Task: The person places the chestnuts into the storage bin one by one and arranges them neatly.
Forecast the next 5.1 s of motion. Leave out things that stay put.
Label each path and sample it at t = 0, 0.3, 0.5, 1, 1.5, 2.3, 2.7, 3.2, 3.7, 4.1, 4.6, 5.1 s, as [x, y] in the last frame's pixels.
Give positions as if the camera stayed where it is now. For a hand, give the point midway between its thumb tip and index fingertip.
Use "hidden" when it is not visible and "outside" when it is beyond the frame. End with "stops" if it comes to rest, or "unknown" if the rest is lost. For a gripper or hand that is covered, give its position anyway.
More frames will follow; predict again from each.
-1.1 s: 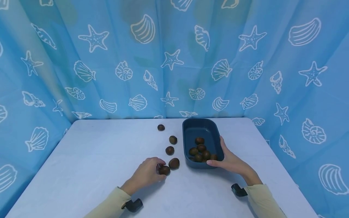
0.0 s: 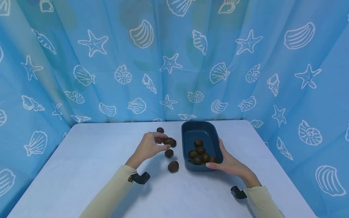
brown chestnut: [168, 142] [175, 136] [179, 133] [187, 133] [193, 139] [193, 144] [193, 145] [193, 146] [190, 147] stops
left hand: [172, 141] [178, 135] [182, 133] [190, 134] [195, 138] [195, 144] [195, 145] [196, 144] [184, 129] [175, 136] [171, 142] [171, 150]

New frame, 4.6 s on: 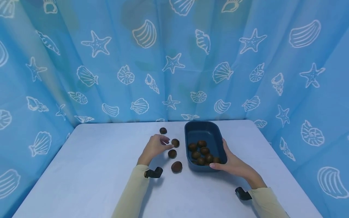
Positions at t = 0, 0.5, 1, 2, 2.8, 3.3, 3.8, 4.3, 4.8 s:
brown chestnut: [172, 154] [172, 154] [172, 154] [170, 149] [173, 133] [181, 124] [193, 127] [195, 132] [195, 140]
left hand: [174, 142] [174, 150] [176, 153] [173, 148] [175, 133] [184, 125] [195, 126] [198, 133] [199, 138]

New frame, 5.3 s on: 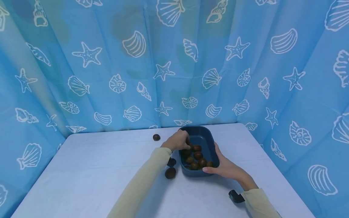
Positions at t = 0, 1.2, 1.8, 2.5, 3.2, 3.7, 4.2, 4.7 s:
brown chestnut: [156, 137] [156, 137] [156, 137] [156, 137] [157, 137] [157, 137] [157, 135] [166, 132]
left hand: [192, 145] [174, 126] [160, 127] [158, 131] [160, 136] [160, 137] [161, 136] [170, 132]

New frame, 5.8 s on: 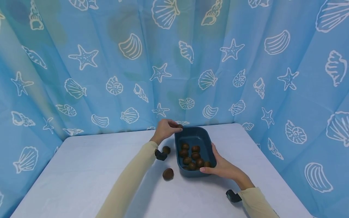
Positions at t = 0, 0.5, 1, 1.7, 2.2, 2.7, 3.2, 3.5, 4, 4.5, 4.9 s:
brown chestnut: [179, 127] [186, 131] [192, 135] [190, 139] [190, 143] stops
left hand: [182, 127] [189, 130] [194, 136] [193, 140] [193, 142] [193, 143] [184, 132] [174, 134] [167, 136] [166, 140] [167, 144]

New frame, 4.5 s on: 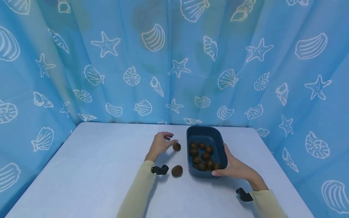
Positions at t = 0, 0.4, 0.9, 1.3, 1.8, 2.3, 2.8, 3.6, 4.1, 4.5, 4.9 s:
brown chestnut: [177, 147] [177, 147] [176, 146] [176, 146] [176, 145] [177, 142] [181, 139] [188, 138] [196, 135] [200, 140] [201, 145]
left hand: [178, 137] [179, 142] [180, 144] [180, 144] [180, 144] [181, 141] [184, 138] [191, 136] [199, 134] [203, 139] [204, 145]

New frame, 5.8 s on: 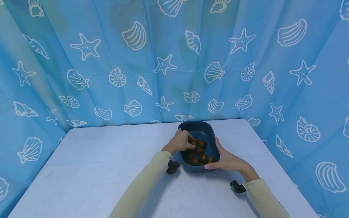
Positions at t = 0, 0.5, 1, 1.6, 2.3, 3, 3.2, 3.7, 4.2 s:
large brown chestnut: [171, 170] [171, 170] [171, 170] [171, 170] [171, 170] [172, 167] [172, 166] [172, 162] [170, 157]
left hand: [196, 143] [196, 142] [189, 132] [175, 142] [175, 156] [174, 167] [174, 166] [174, 162] [173, 157]

